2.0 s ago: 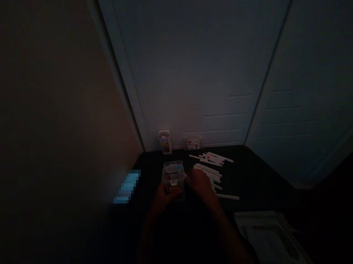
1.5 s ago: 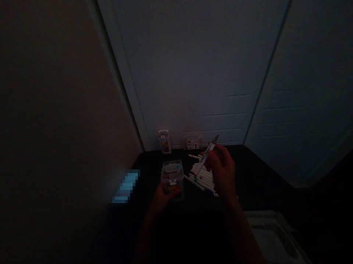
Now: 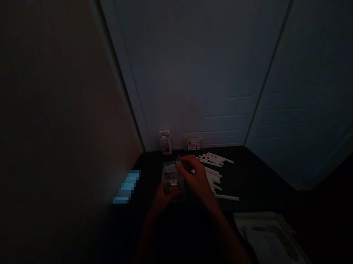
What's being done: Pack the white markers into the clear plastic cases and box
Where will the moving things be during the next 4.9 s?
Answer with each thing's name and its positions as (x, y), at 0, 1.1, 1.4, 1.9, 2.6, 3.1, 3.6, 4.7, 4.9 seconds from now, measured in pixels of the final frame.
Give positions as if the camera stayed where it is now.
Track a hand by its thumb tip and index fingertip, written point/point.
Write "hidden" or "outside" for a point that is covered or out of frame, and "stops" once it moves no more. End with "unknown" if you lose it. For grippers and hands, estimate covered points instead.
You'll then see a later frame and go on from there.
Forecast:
thin white marker with blue cap: (225, 197) (225, 197) (225, 197) (218, 195) (218, 230) (220, 217) (222, 204) (242, 187) (242, 187)
right hand: (177, 164)/(178, 161) (177, 172)/(175, 165) (191, 158)/(191, 153) (224, 198)/(221, 191) (212, 198)/(215, 203) (207, 221)/(202, 214) (222, 206)/(216, 202) (220, 183)/(217, 177) (219, 178)/(215, 175)

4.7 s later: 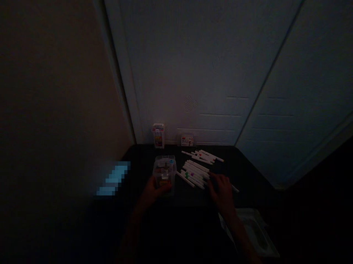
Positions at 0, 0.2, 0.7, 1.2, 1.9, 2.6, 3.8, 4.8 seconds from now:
white marker with green end: hidden hidden (200, 167) (200, 167) (201, 169) (169, 155) (163, 161) (161, 164)
right hand: (210, 180)/(208, 173) (210, 175)/(206, 171) (209, 178)/(208, 174) (210, 177)/(209, 175) (214, 173)/(212, 171) (180, 141)/(175, 139) (163, 163)/(161, 163) (161, 165)/(158, 165)

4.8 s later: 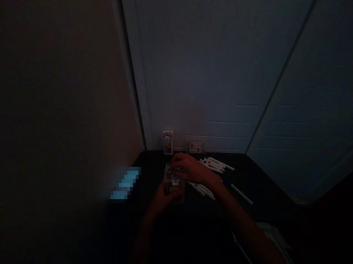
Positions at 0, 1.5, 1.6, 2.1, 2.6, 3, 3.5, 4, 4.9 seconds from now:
white marker with purple end: hidden (209, 174) (211, 175) (212, 140) (210, 137) (219, 152) (219, 153) (207, 154) (172, 166)
right hand: (172, 172)/(169, 172) (220, 184)/(219, 181) (223, 181)/(223, 179) (228, 151)/(229, 153) (203, 151)/(204, 147) (205, 155)/(206, 151) (212, 150)/(206, 152) (210, 149)/(204, 150) (173, 170)/(166, 157)

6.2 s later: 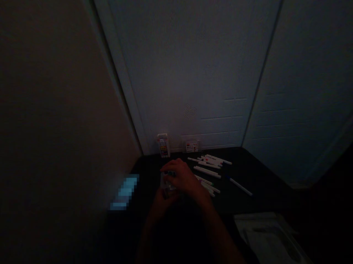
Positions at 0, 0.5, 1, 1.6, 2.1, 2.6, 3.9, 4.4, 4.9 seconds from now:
thick white marker: (208, 170) (208, 170) (208, 170) (208, 170) (202, 169) (202, 170) (199, 164) (195, 163) (188, 162)
right hand: (165, 177)/(159, 172) (165, 178)/(160, 172) (176, 162)/(172, 159) (204, 169)/(202, 168) (204, 174)/(202, 169) (204, 173)/(203, 170) (200, 157)/(201, 152) (199, 156)/(205, 142) (198, 153)/(201, 145)

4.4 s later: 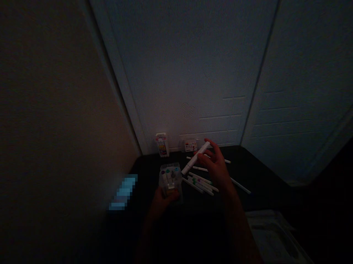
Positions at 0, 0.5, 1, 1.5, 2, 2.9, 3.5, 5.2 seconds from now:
thick white marker: (196, 158) (189, 157) (172, 167) (165, 173) (164, 175) (164, 175) hidden hidden
right hand: (199, 154)/(205, 140) (197, 151)/(201, 143) (171, 169)/(167, 164) (164, 177)/(160, 171) (163, 177)/(161, 175) (163, 177)/(161, 173) (173, 163)/(171, 160) (207, 170)/(205, 166)

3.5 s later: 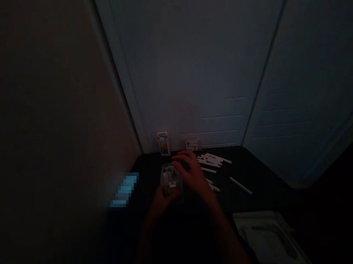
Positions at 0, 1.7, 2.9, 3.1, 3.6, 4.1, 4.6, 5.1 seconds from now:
slim white marker: (207, 170) (203, 168) (203, 170) (203, 170) (203, 170) (203, 170) (198, 172) (197, 173)
bunch of white markers with green and pink caps: (212, 186) (212, 186) (212, 186) (212, 186) (212, 186) (212, 186) (199, 185) (197, 186)
right hand: (174, 163)/(172, 159) (208, 170)/(206, 166) (227, 174)/(222, 169) (230, 179)/(224, 172) (224, 176)/(218, 170) (212, 170)/(208, 167) (198, 180)/(197, 172) (207, 170)/(205, 165)

